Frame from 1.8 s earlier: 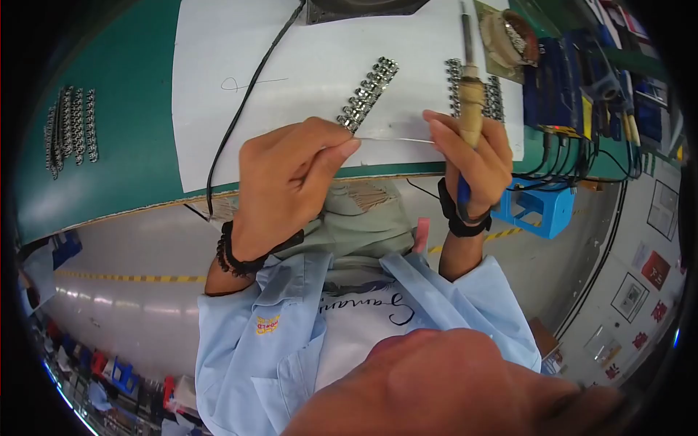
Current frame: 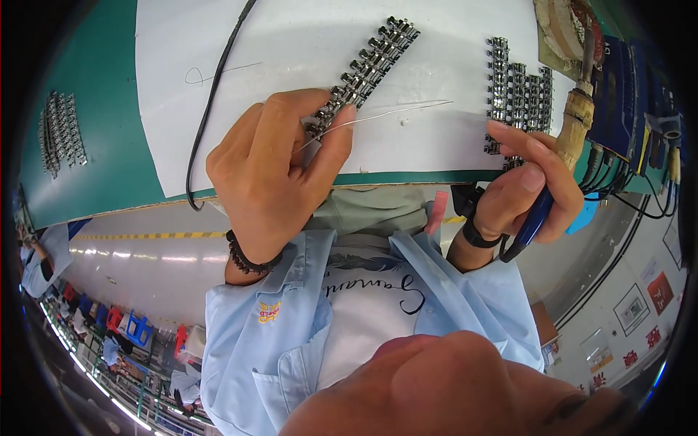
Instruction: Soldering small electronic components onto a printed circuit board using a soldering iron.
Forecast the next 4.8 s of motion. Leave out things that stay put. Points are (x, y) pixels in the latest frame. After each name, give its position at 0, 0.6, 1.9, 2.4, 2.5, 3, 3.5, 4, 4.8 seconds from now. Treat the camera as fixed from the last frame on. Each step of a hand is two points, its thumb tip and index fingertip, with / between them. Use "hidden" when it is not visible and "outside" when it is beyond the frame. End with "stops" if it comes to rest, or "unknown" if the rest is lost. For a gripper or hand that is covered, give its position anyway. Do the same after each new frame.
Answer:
soldering iron with blue handle and tan grip: (576, 122) (576, 120) (585, 129) (495, 143) (494, 141) (502, 123) (464, 134) (454, 122) (446, 121)
thin silver solder wire: (365, 119) (364, 120) (343, 106) (273, 138) (271, 140) (269, 143) (274, 143) (275, 145) (279, 139)
circuit board strip with metal components: (363, 76) (367, 77) (348, 68) stops
left hand: (340, 117)/(319, 106) (343, 116)/(322, 111) (316, 124)/(287, 124) (256, 143)/(235, 174) (258, 144)/(237, 177) (259, 150)/(240, 178) (271, 151)/(246, 180) (273, 153)/(249, 180) (276, 149)/(249, 172)
right hand: (534, 170)/(544, 143) (536, 169)/(544, 144) (539, 181)/(560, 145) (505, 268)/(527, 179) (515, 270)/(531, 184) (539, 205)/(546, 138) (499, 211)/(525, 156) (490, 189)/(524, 145) (482, 179)/(508, 141)

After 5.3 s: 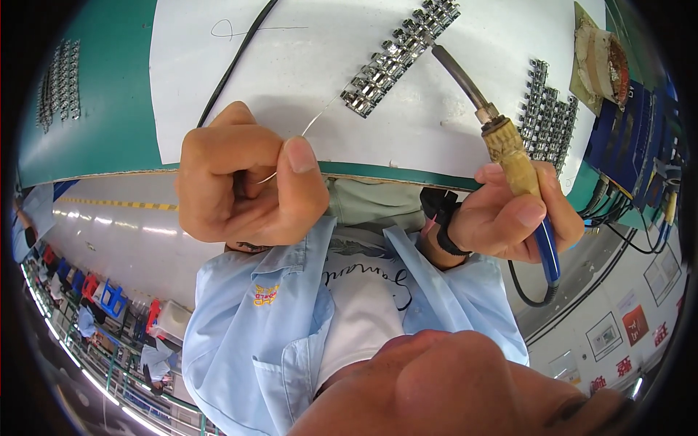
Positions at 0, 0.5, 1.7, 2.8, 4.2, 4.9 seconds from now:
soldering iron with blue handle and tan grip: (506, 145) (495, 138) (488, 132) (496, 131) stops
thin silver solder wire: (312, 122) (324, 120) (319, 114) (326, 106) (323, 105) (325, 101)
left hand: (309, 129)/(274, 155) (316, 131)/(280, 153) (318, 126)/(282, 148) (323, 109)/(289, 130) (323, 109)/(288, 131) (325, 102)/(293, 122)
right hand: (535, 214)/(549, 177) (515, 200)/(547, 168) (526, 195)/(537, 161) (538, 196)/(547, 158) stops

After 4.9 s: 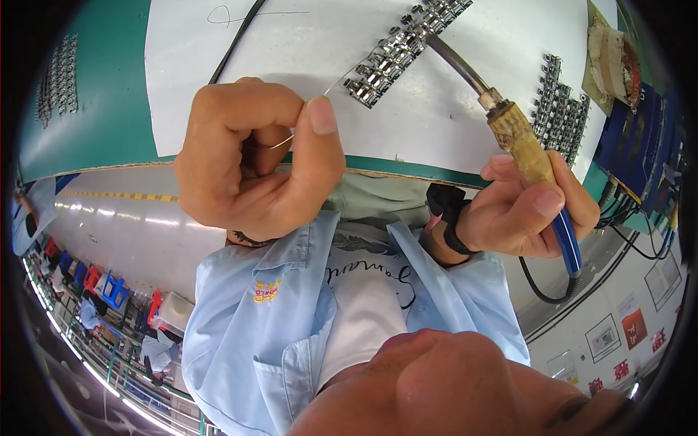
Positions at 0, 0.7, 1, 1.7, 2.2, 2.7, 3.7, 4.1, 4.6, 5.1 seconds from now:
soldering iron with blue handle and tan grip: (510, 129) (514, 132) (513, 148) (498, 134) (504, 144) (496, 136) (495, 153) (489, 146) (499, 154) (494, 152)
thin silver solder wire: (328, 92) (328, 97) (320, 108) (331, 100) (330, 104) (334, 97) (335, 101) stops
left hand: (327, 93)/(293, 114) (322, 99)/(291, 118) (322, 108)/(290, 127) (331, 96)/(297, 124) (331, 103)/(297, 127) (332, 94)/(300, 123) (334, 93)/(300, 127) (334, 95)/(303, 128) (336, 92)/(305, 124) (344, 96)/(314, 123)
right hand: (554, 201)/(562, 160) (560, 204)/(561, 163) (559, 218)/(561, 178) (537, 208)/(547, 167) (543, 214)/(554, 175) (537, 206)/(546, 167) (527, 232)/(549, 179) (516, 229)/(547, 177) (530, 232)/(552, 184) (526, 226)/(548, 179)

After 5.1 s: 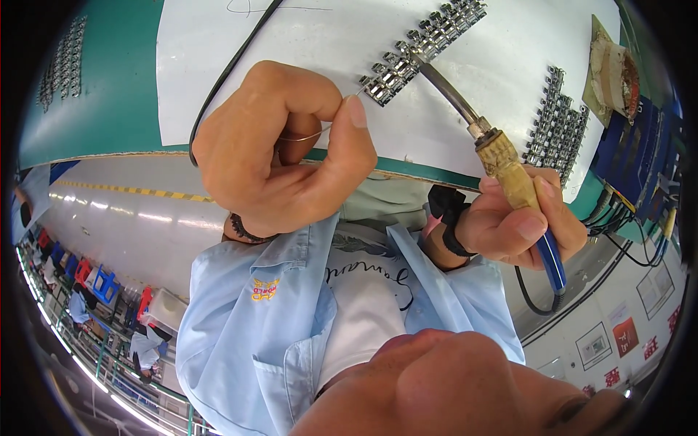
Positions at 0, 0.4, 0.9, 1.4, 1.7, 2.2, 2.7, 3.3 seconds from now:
soldering iron with blue handle and tan grip: (497, 155) (493, 150) (515, 168) (490, 168) (482, 161) (493, 170) (487, 164) (493, 170)
thin silver solder wire: (345, 100) (349, 95) (344, 100) (346, 107) (345, 112) (337, 114) (344, 116) (336, 113)
left hand: (356, 94)/(326, 118) (356, 90)/(334, 109) (351, 92)/(323, 115) (353, 90)/(334, 107) (355, 91)/(337, 109) (352, 90)/(336, 107) (356, 91)/(345, 106) (364, 84)/(346, 101)
right hand: (527, 226)/(547, 183) (521, 225)/(547, 179) (550, 247)/(558, 200) (509, 256)/(543, 198) (499, 252)/(539, 195) (508, 255)/(541, 198) (510, 247)/(540, 187) (510, 243)/(534, 185)

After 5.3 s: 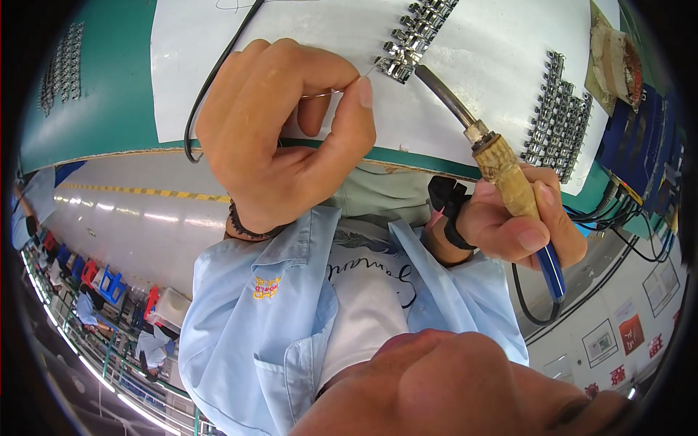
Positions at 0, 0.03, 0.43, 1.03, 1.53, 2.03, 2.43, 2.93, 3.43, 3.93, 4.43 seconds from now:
soldering iron with blue handle and tan grip: (495, 159) (495, 158) (490, 149) (486, 147) (487, 147) (488, 144) (510, 165) (497, 149) (494, 142) (494, 141) (512, 162)
right hand: (532, 251)/(543, 197) (530, 251)/(543, 196) (517, 242)/(541, 181) (517, 232)/(542, 177) (520, 225)/(541, 176) (527, 218)/(546, 174) (547, 233)/(553, 187) (536, 214)/(548, 175) (546, 204)/(547, 165) (546, 204)/(547, 165) (545, 240)/(567, 177)

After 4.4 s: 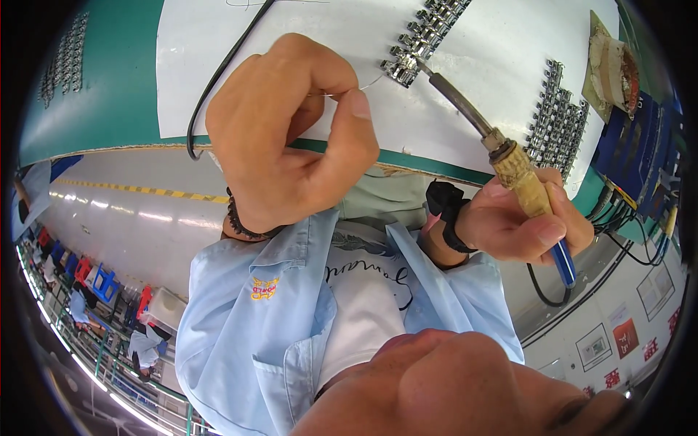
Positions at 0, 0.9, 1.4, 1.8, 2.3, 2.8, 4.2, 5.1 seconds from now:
soldering iron with blue handle and tan grip: (511, 166) (480, 163) (479, 162) (480, 162) (499, 178) (501, 165) (502, 168) (527, 180)
thin silver solder wire: (340, 95) (354, 99) (355, 97) (353, 96) (351, 98) (358, 81) (333, 84) (363, 97)
circuit board strip with metal components: (431, 28) (431, 28) (431, 28) (431, 28) (431, 28) (431, 28) (431, 28) (441, 52)
left hand: (350, 87)/(337, 90) (352, 99)/(349, 104) (352, 95)/(353, 98) (350, 94)/(350, 98) (349, 95)/(352, 101) (352, 99)/(350, 103) (378, 74)/(368, 70) (397, 90)/(404, 59)
right hand: (543, 241)/(564, 181) (503, 255)/(536, 192) (498, 253)/(533, 188) (499, 252)/(535, 188) (524, 266)/(537, 202) (540, 225)/(532, 179) (563, 251)/(553, 200) (553, 257)/(559, 201)

